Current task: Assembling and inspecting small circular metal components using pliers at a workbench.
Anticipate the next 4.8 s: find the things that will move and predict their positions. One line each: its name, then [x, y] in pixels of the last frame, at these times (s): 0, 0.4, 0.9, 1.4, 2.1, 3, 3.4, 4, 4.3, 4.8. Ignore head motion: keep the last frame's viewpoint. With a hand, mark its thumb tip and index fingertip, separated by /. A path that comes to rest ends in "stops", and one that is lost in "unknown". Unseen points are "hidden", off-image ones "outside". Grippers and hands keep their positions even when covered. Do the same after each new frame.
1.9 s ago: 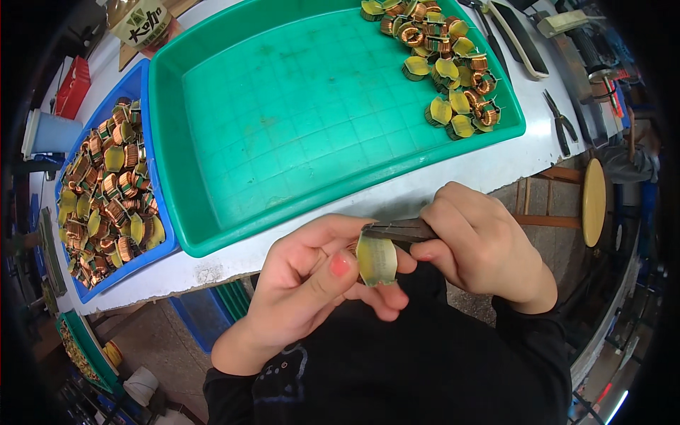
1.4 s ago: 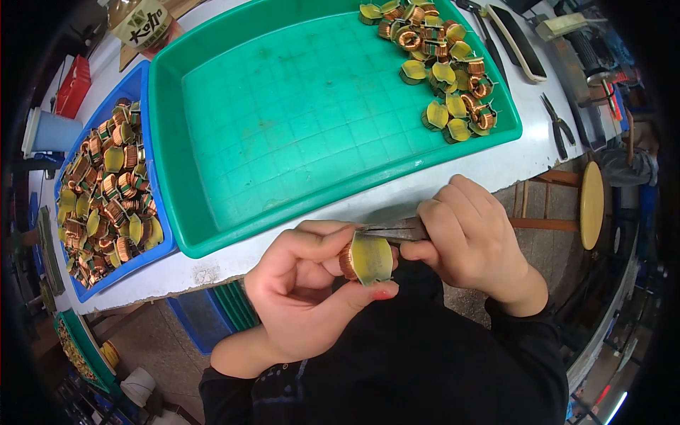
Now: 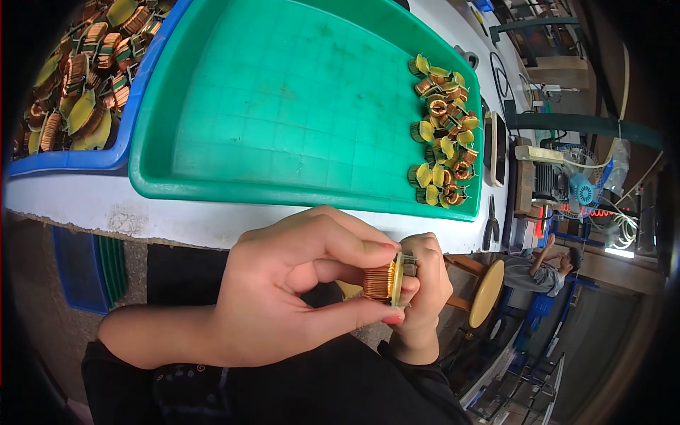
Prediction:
green-handled needle-nose pliers: [409, 262] [409, 262] [402, 260] [401, 275] [399, 297] [400, 276] [475, 145] [456, 195] [441, 229] [441, 260]
copper coil with yellow base: [384, 279] [381, 280] [376, 277] [374, 279] [372, 277] [376, 296] [365, 288] hidden hidden hidden
copper coil with yellow base: hidden hidden hidden hidden hidden hidden hidden hidden [388, 253] [367, 274]
left hand: [376, 321]/[385, 259] [374, 323]/[379, 263] [373, 325]/[378, 266] [371, 327]/[368, 258] [368, 328]/[363, 263] [367, 336]/[376, 277] [371, 330]/[357, 268] [361, 303]/[355, 307] [360, 263]/[359, 255] [353, 274]/[365, 252]
right hand: [386, 267]/[394, 255] [382, 267]/[393, 253] [382, 270]/[392, 254] [402, 298]/[393, 274] [380, 306]/[382, 278] [381, 280]/[387, 262] [455, 153]/[480, 153] [445, 154]/[468, 136] [398, 246]/[427, 217] [388, 284]/[414, 235]

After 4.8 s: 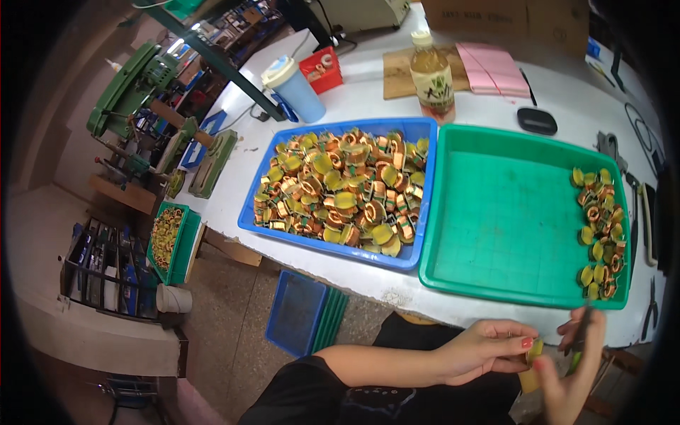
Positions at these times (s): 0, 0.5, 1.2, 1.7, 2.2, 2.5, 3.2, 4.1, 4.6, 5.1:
green-handled needle-nose pliers: [579, 338] [558, 355] [540, 365] [540, 362] [539, 356] [540, 354] [551, 353] [538, 352] [541, 345] [544, 364]
copper coil with yellow base: hidden [501, 329] [504, 340] [506, 340] [503, 341] [497, 346] [502, 338] [502, 342] [501, 339] [501, 336]
copper coil with yellow base: [532, 350] [518, 342] [524, 357] [525, 357] [525, 353] [524, 353] [527, 346] [525, 348] [529, 343] [526, 340]
left hand: [523, 346]/[536, 335] [512, 347]/[525, 329] [514, 359]/[529, 339] [516, 354]/[529, 342] [517, 370]/[530, 338] [516, 376]/[527, 335] [516, 355]/[532, 330] [522, 362]/[535, 335] [523, 362]/[530, 327] [525, 359]/[529, 323]
right hand: [542, 355]/[565, 320] [558, 372]/[551, 350] [535, 375]/[544, 362] [530, 372]/[543, 359] [530, 367]/[545, 358] [530, 359]/[546, 351] [539, 362]/[549, 351] [528, 361]/[546, 355] [534, 349]/[550, 346] [534, 368]/[544, 359]

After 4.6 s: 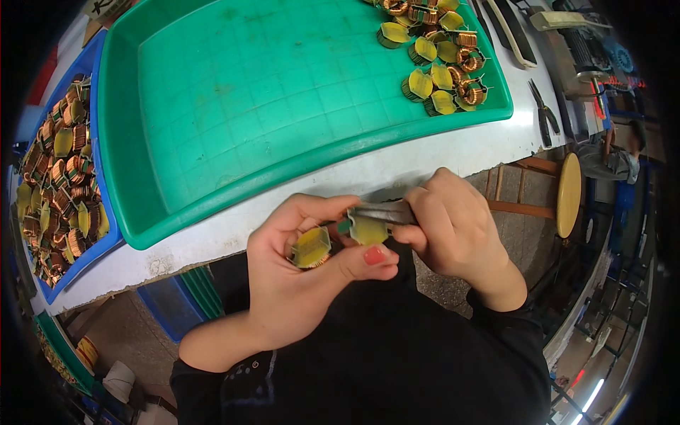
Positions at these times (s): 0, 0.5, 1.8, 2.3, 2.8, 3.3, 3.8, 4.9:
green-handled needle-nose pliers: [393, 212] [417, 235] [424, 225] [407, 234] [407, 233] [406, 227] [405, 221] [427, 219]
copper coil with yellow base: [310, 249] [302, 249] [309, 264] [308, 268] [308, 265] [308, 263] [309, 273] [326, 262]
copper coil with yellow base: [364, 228] [355, 230] [363, 248] [370, 258] [370, 257] [370, 252] [363, 247] [381, 247]
left hand: [374, 264]/[353, 203] [372, 262]/[343, 199] [350, 271]/[369, 227] [348, 269]/[388, 245] [351, 265]/[387, 245] [363, 269]/[378, 227] [377, 284]/[354, 218] [393, 294]/[367, 230]
right hand: [385, 224]/[412, 207] [404, 249]/[413, 225] [423, 241]/[424, 231] [409, 249]/[407, 234] [407, 247]/[407, 231] [402, 248]/[408, 229] [397, 238]/[410, 221] [402, 234]/[422, 204]

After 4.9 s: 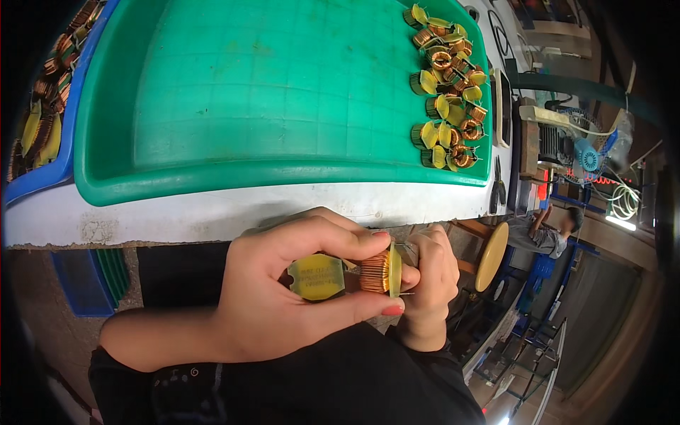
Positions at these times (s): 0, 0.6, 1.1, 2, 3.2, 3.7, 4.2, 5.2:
green-handled needle-nose pliers: [408, 253] [411, 262] [456, 262] [470, 308] hidden [468, 239] [421, 231] [441, 254]
copper coil with yellow base: [318, 276] [317, 288] [314, 278] [320, 305] [321, 301] [87, 186] hidden hidden
copper coil with yellow base: [381, 271] [386, 283] [383, 271] [394, 296] [383, 294] [246, 95] hidden hidden
left hand: [378, 316]/[379, 253] [379, 321]/[379, 260] [383, 323]/[379, 252] [374, 326]/[391, 273] [378, 320]/[386, 271] [235, 234]/[230, 5] unknown
right hand: [387, 262]/[400, 239] [392, 266]/[396, 240] [427, 278]/[407, 251] [442, 326]/[419, 279] [380, 280]/[389, 243] [473, 251]/[430, 243] [429, 242]/[399, 230] [456, 269]/[408, 264]

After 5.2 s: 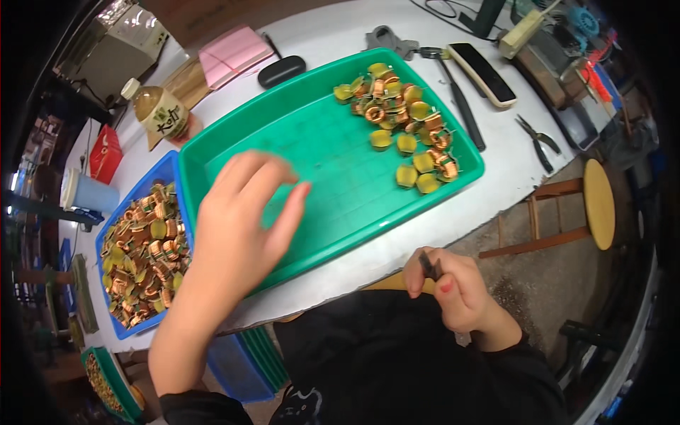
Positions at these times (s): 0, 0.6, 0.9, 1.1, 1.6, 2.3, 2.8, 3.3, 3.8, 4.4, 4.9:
green-handled needle-nose pliers: [431, 269] [437, 276] [451, 272] [417, 287] [403, 338] [388, 303] [379, 306] [379, 305] [378, 304] [405, 272] [385, 299]
copper coil with yellow base: [343, 93] [327, 94] [317, 95] [312, 115] [314, 313] [326, 319] [334, 324] [333, 321] [338, 321] [331, 304] [336, 315]
left hand: [293, 186]/[286, 179] [347, 107]/[333, 88] [325, 109]/[306, 98] [325, 141]/[307, 114] [331, 341]/[302, 290] [343, 351]/[307, 317] [348, 353]/[314, 325] [345, 355]/[316, 319] [348, 351]/[319, 319] [345, 338]/[320, 300] [314, 321]/[346, 293]
right hand: [433, 278]/[418, 286] [432, 286]/[422, 289] [458, 279]/[424, 279] [433, 291]/[394, 298] [419, 341]/[386, 356] [377, 319]/[384, 297] [370, 320]/[380, 299] [370, 319]/[380, 298] [370, 317]/[385, 297] [378, 299]/[395, 281] [373, 312]/[386, 290]

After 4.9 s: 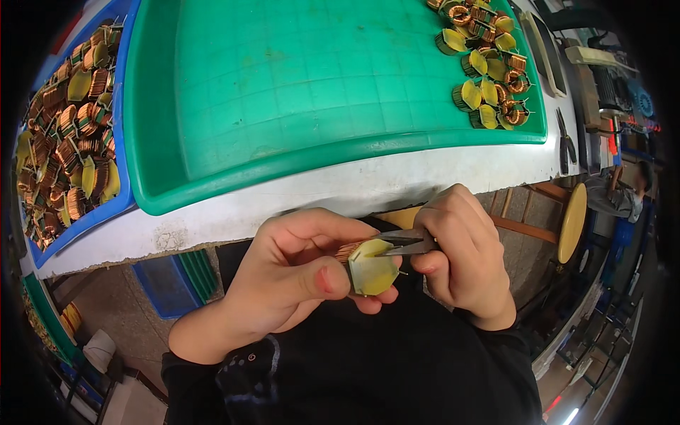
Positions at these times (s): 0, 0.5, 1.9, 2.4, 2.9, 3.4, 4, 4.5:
green-handled needle-nose pliers: [414, 242] [409, 252] [428, 209] [418, 237] [410, 247] [404, 253] [440, 225] [423, 231]
copper coil with yellow base: [371, 267] [376, 272] [370, 224] [370, 226] [378, 236] [376, 243] [386, 252] [385, 253]
left hand: [334, 276]/[375, 225] [343, 271]/[383, 234] [375, 267]/[361, 196] [373, 272]/[354, 195] [378, 286]/[369, 216] [372, 286]/[370, 224] [369, 262]/[396, 208] [375, 259]/[404, 216]
right hand: [396, 258]/[416, 230] [389, 266]/[414, 235] [401, 236]/[420, 217] [396, 251]/[415, 226] [391, 260]/[416, 230] [385, 264]/[417, 237] [423, 242]/[437, 224] [415, 246]/[428, 228]

